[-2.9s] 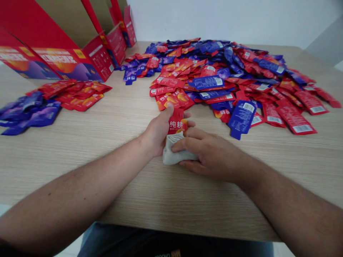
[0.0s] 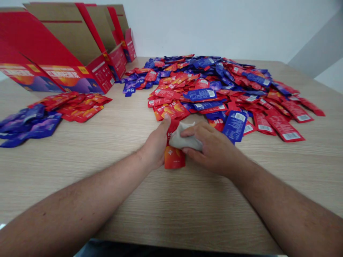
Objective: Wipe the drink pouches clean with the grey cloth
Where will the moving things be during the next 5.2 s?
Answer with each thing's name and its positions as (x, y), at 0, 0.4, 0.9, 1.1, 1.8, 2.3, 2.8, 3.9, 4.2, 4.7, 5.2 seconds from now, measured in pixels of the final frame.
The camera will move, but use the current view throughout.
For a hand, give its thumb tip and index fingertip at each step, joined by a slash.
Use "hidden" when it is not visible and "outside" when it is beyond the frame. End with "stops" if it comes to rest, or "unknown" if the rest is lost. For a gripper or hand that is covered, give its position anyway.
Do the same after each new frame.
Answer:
red drink pouch: (173, 148) (172, 143) (172, 153) (171, 151) (170, 142) (172, 145) (169, 144) (170, 143) (170, 142) (170, 139) (168, 137)
grey cloth: (185, 138) (179, 148) (183, 142) (182, 143) (186, 144) (188, 145) (187, 154) (188, 158) (189, 159) (180, 153) (182, 141)
left hand: (169, 115)/(187, 124) (167, 116)/(189, 122) (171, 114)/(193, 124) (169, 114)/(187, 125) (173, 120)/(184, 124) (176, 124)/(181, 125) (175, 120)/(182, 123) (174, 121)/(181, 122) (174, 120)/(180, 122) (172, 119)/(179, 122) (166, 114)/(182, 121)
right hand: (186, 146)/(182, 134) (182, 153)/(174, 143) (183, 152)/(177, 140) (183, 155)/(175, 144) (188, 152)/(180, 142) (190, 154)/(182, 144) (190, 161)/(181, 153) (195, 165)/(182, 159) (195, 166)/(183, 160) (186, 162)/(175, 152) (182, 153)/(175, 143)

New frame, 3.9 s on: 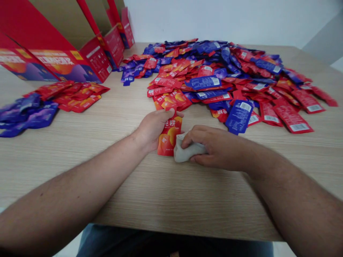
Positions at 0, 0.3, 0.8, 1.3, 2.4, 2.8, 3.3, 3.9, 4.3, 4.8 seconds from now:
red drink pouch: (170, 133) (170, 133) (170, 129) (168, 127) (175, 136) (177, 138) (172, 140) (173, 142) (176, 139) (175, 135)
grey cloth: (189, 149) (189, 150) (180, 143) (182, 132) (187, 123) (195, 114) (184, 132) (181, 136) (188, 122) (193, 121)
left hand: (174, 110)/(182, 112) (174, 109)/(181, 112) (172, 108)/(179, 112) (166, 103)/(182, 110) (171, 105)/(196, 110) (175, 103)/(193, 117) (171, 107)/(187, 111) (173, 107)/(191, 111) (175, 109)/(189, 114) (178, 115)/(188, 112)
right hand: (196, 156)/(183, 149) (196, 157)/(183, 150) (186, 153)/(175, 143) (183, 144)/(176, 133) (187, 134)/(182, 121) (192, 125)/(190, 111) (185, 139)/(180, 128) (183, 146)/(175, 136) (189, 132)/(183, 119) (194, 130)/(188, 119)

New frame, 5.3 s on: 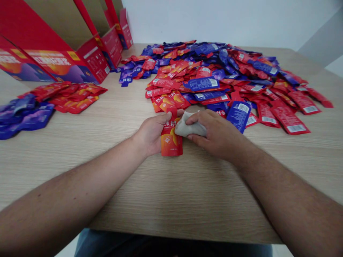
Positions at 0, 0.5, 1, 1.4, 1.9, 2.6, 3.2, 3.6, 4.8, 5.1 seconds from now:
red drink pouch: (171, 134) (174, 135) (171, 132) (172, 136) (180, 138) (178, 133) (174, 137) (174, 139) stops
grey cloth: (189, 126) (191, 122) (183, 149) (189, 127) (209, 115) (193, 124) (185, 135) (186, 128) (193, 120) (194, 120)
left hand: (173, 114)/(182, 113) (177, 115)/(188, 111) (173, 114)/(184, 111) (167, 106)/(189, 106) (180, 118)/(180, 113) (178, 111)/(191, 115) (172, 108)/(195, 116) (170, 104)/(197, 114) (172, 103)/(193, 125) (172, 102)/(193, 127)
right hand: (190, 137)/(185, 126) (191, 131)/(187, 119) (188, 159)/(178, 151) (186, 132)/(186, 120) (203, 119)/(208, 104) (187, 128)/(191, 116) (183, 142)/(179, 130) (186, 139)/(181, 127) (194, 126)/(191, 112) (193, 127)/(191, 112)

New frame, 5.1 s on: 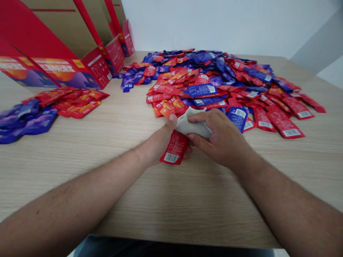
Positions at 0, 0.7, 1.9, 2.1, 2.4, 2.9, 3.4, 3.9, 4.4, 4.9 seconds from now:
red drink pouch: (176, 143) (174, 141) (171, 135) (174, 134) (174, 139) (176, 142) (173, 135) (176, 142) (177, 144) (173, 139)
grey cloth: (193, 125) (189, 127) (182, 138) (177, 158) (180, 143) (190, 125) (183, 147) (195, 121) (195, 123) (194, 123)
left hand: (172, 108)/(193, 132) (173, 107)/(195, 124) (165, 109)/(189, 118) (165, 109)/(188, 119) (172, 107)/(196, 118) (174, 108)/(195, 125) (171, 104)/(191, 120) (174, 108)/(195, 128) (179, 109)/(194, 131) (175, 112)/(184, 121)
right hand: (193, 131)/(190, 117) (188, 139)/(184, 127) (182, 150)/(174, 139) (182, 160)/(171, 152) (182, 150)/(175, 139) (190, 134)/(187, 120) (186, 156)/(176, 147) (193, 132)/(189, 119) (194, 131)/(190, 117) (193, 132)/(189, 120)

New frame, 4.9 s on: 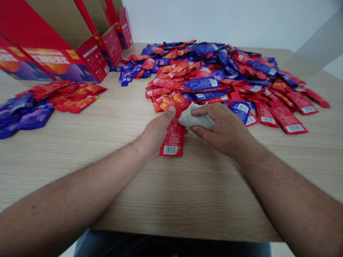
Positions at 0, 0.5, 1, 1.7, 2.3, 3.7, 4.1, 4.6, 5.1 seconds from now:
red drink pouch: (174, 134) (170, 134) (169, 133) (168, 129) (167, 127) (176, 139) (177, 137) (169, 132) (174, 136)
grey cloth: (195, 119) (189, 134) (187, 137) (187, 144) (178, 139) (186, 122) (194, 111) (186, 140) (189, 117)
left hand: (176, 107)/(185, 116) (176, 115)/(180, 118) (174, 113)/(179, 116) (167, 111)/(179, 113) (166, 108)/(181, 110) (170, 101)/(195, 113) (171, 101)/(192, 120) (165, 104)/(183, 112) (170, 103)/(191, 110)
right hand: (194, 128)/(190, 116) (191, 141)/(183, 133) (189, 146)/(180, 137) (189, 151)/(180, 143) (181, 149)/(173, 138) (186, 131)/(181, 118) (192, 122)/(189, 108) (188, 148)/(180, 139) (188, 128)/(184, 114)

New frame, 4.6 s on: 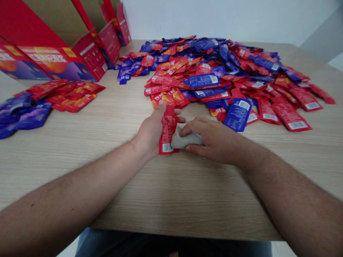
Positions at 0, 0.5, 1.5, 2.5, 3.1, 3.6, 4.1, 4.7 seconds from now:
red drink pouch: (168, 131) (173, 134) (170, 132) (169, 140) (176, 138) (174, 136) (175, 138) (173, 126)
grey cloth: (185, 138) (189, 115) (185, 128) (195, 121) (191, 121) (186, 123) (193, 115) (176, 146)
left hand: (163, 101)/(182, 109) (169, 101)/(190, 108) (166, 109)/(179, 108) (184, 104)/(170, 121) (175, 105)/(187, 113) (170, 101)/(188, 108) (171, 102)/(189, 116) (164, 101)/(187, 112)
right hand: (187, 147)/(180, 137) (188, 126)/(183, 112) (184, 137)/(180, 121) (194, 131)/(191, 114) (189, 128)/(187, 113) (186, 135)/(179, 121) (192, 128)/(185, 113) (183, 152)/(171, 141)

